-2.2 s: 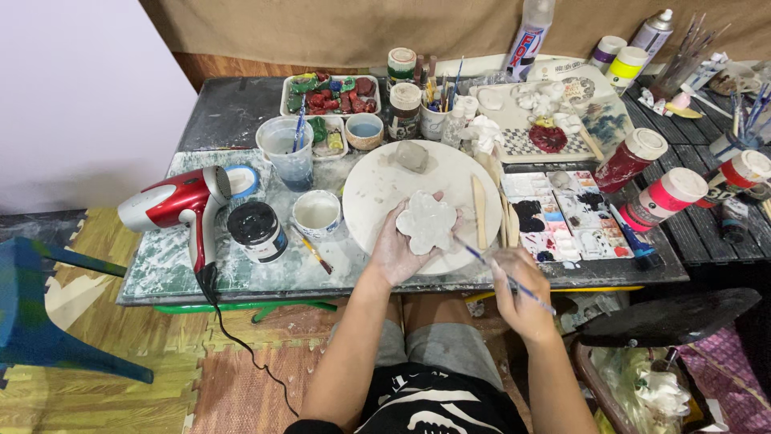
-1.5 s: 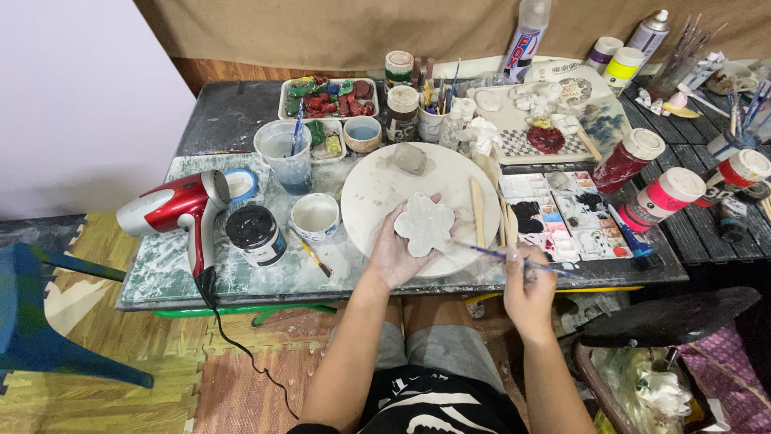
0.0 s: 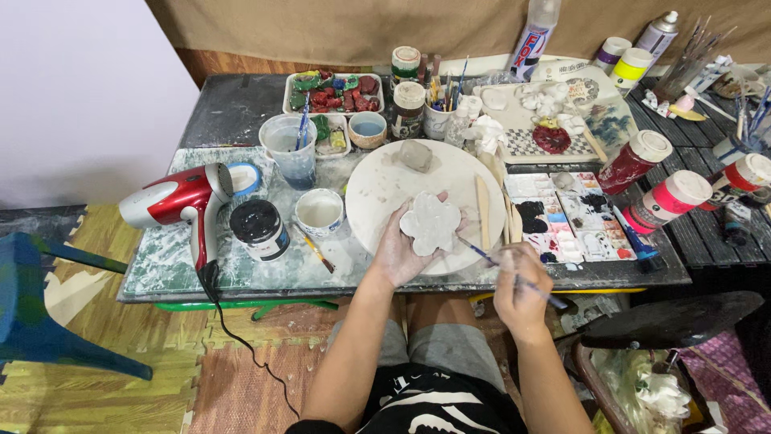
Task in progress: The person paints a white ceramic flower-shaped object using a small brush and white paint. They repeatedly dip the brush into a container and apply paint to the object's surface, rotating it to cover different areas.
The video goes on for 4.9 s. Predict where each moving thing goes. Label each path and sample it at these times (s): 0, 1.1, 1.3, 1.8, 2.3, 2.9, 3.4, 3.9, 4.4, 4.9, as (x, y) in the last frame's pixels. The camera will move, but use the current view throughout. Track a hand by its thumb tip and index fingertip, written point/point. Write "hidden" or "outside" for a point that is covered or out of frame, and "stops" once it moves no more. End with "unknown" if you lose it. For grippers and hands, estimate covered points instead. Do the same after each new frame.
thin blue paintbrush: (511, 272) (502, 266) (489, 258) (483, 243) (482, 228) (465, 251) (482, 255) (514, 250) (510, 259) (516, 265)
right hand: (508, 253)/(500, 257) (497, 249)/(488, 254) (491, 247)/(481, 250) (485, 233)/(475, 245) (484, 223)/(474, 228) (458, 243)/(454, 240) (477, 240)/(467, 242) (505, 234)/(493, 235) (504, 245)/(495, 248) (523, 250)/(507, 260)

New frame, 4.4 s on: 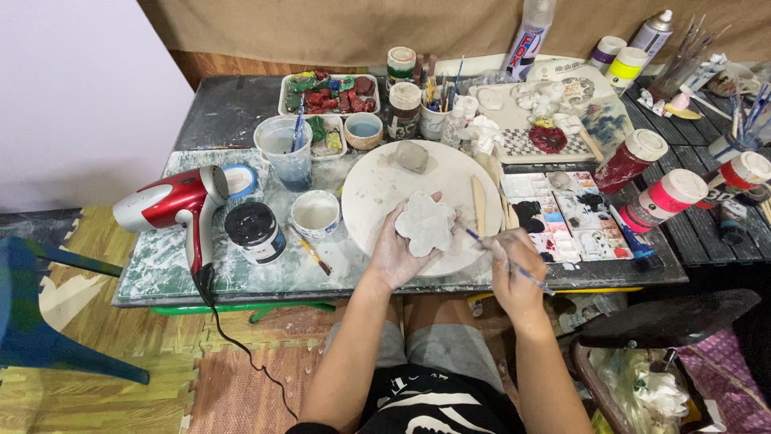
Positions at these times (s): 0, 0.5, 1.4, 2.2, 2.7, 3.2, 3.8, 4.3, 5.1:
thin blue paintbrush: (506, 258) (512, 264) (486, 280) (486, 254) (497, 290) (522, 271) (633, 267) (607, 258) (603, 258)
right hand: (500, 244)/(491, 248) (519, 249)/(504, 259) (476, 261)/(466, 268) (491, 246)/(477, 252) (492, 266)/(487, 276) (513, 249)/(496, 256) (638, 247)/(614, 258) (605, 243)/(603, 257) (598, 240)/(597, 256)

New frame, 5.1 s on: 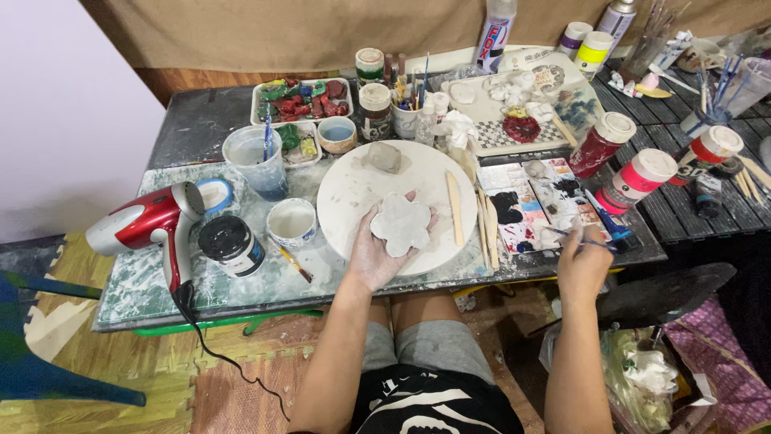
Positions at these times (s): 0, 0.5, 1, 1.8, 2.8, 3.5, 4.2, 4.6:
thin blue paintbrush: (581, 240) (463, 246) (471, 264) (483, 251) (480, 233) (477, 255) (458, 238) (466, 253)
right hand: (575, 222)/(576, 238) (461, 239)/(456, 236) (464, 244)/(455, 254) (485, 228)/(472, 237) (466, 220)/(460, 224) (473, 242)/(464, 241) (451, 228)/(445, 224) (466, 241)/(457, 246)

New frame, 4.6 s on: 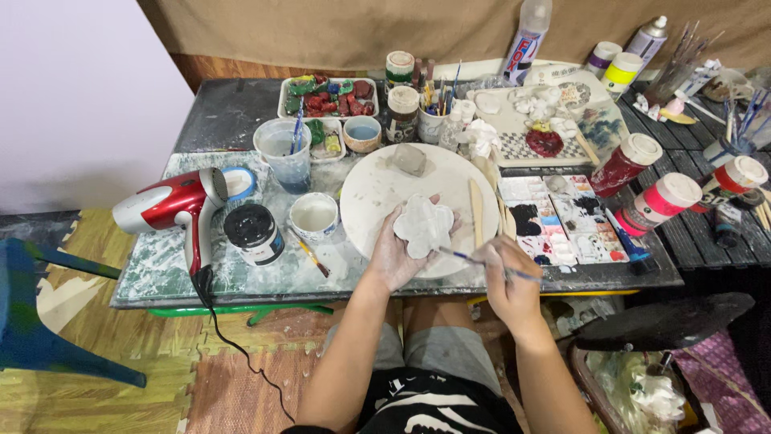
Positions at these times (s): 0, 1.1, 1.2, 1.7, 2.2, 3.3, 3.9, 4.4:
thin blue paintbrush: (488, 265) (484, 237) (482, 245) (473, 227) (601, 264) (620, 259) (491, 267) (465, 267)
right hand: (489, 254)/(479, 258) (479, 229)/(471, 225) (473, 233)/(467, 233) (463, 218)/(459, 216) (577, 236)/(552, 241) (614, 237)/(598, 246) (480, 252)/(475, 263) (453, 251)/(457, 260)

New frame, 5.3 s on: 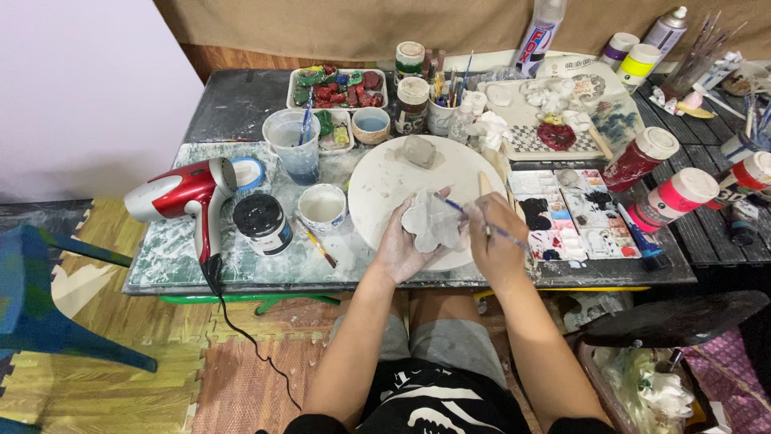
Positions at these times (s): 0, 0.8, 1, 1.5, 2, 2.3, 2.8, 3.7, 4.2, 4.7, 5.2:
white flower-shaped clay piece: (431, 221) (426, 220) (426, 220) (426, 218) (422, 218) (423, 218) (412, 209) (414, 216) (412, 215) (431, 222) (432, 223)
thin blue paintbrush: (482, 223) (479, 282) (487, 273) (476, 299) (493, 289) (494, 288) (539, 272) (516, 269) (491, 292) (501, 265) (498, 253)
left hand: (410, 197)/(448, 191) (404, 198)/(440, 188) (405, 199)/(439, 188) (402, 199)/(437, 188) (399, 197)/(435, 185) (399, 197)/(435, 185) (391, 196)/(418, 182) (398, 204)/(420, 188) (388, 202)/(413, 184) (403, 197)/(449, 189) (409, 196)/(455, 189)
right hand: (476, 209)/(473, 213) (473, 257)/(464, 268) (481, 254)/(465, 268) (468, 276)/(463, 290) (491, 267)/(486, 277) (493, 272)/(486, 272) (557, 262)/(534, 262) (513, 255)/(503, 254) (494, 280)/(480, 278) (494, 249)/(485, 249) (496, 242)/(487, 246)

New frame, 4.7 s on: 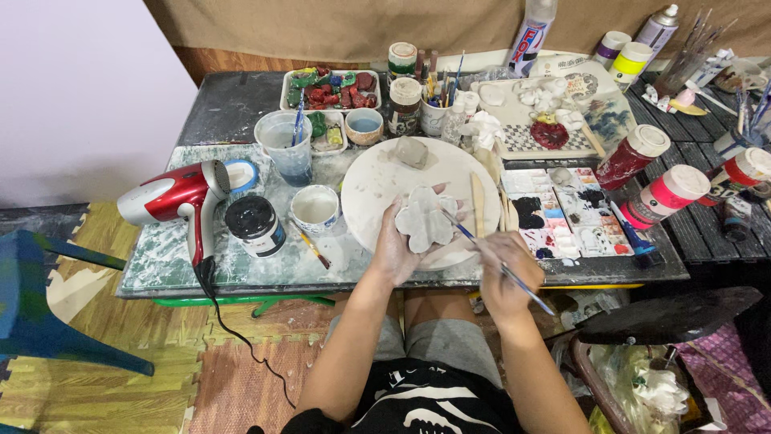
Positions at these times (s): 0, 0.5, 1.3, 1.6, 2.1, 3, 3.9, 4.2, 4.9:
thin blue paintbrush: (496, 262) (493, 250) (493, 248) (510, 274) (514, 268) (510, 248) (516, 227) (491, 267) (473, 260)
right hand: (489, 246)/(480, 246) (491, 239)/(482, 242) (490, 236)/(484, 240) (504, 250)/(491, 264) (511, 248)/(493, 252) (507, 231)/(495, 234) (520, 210)/(498, 223) (485, 247)/(481, 257) (469, 241)/(457, 247)

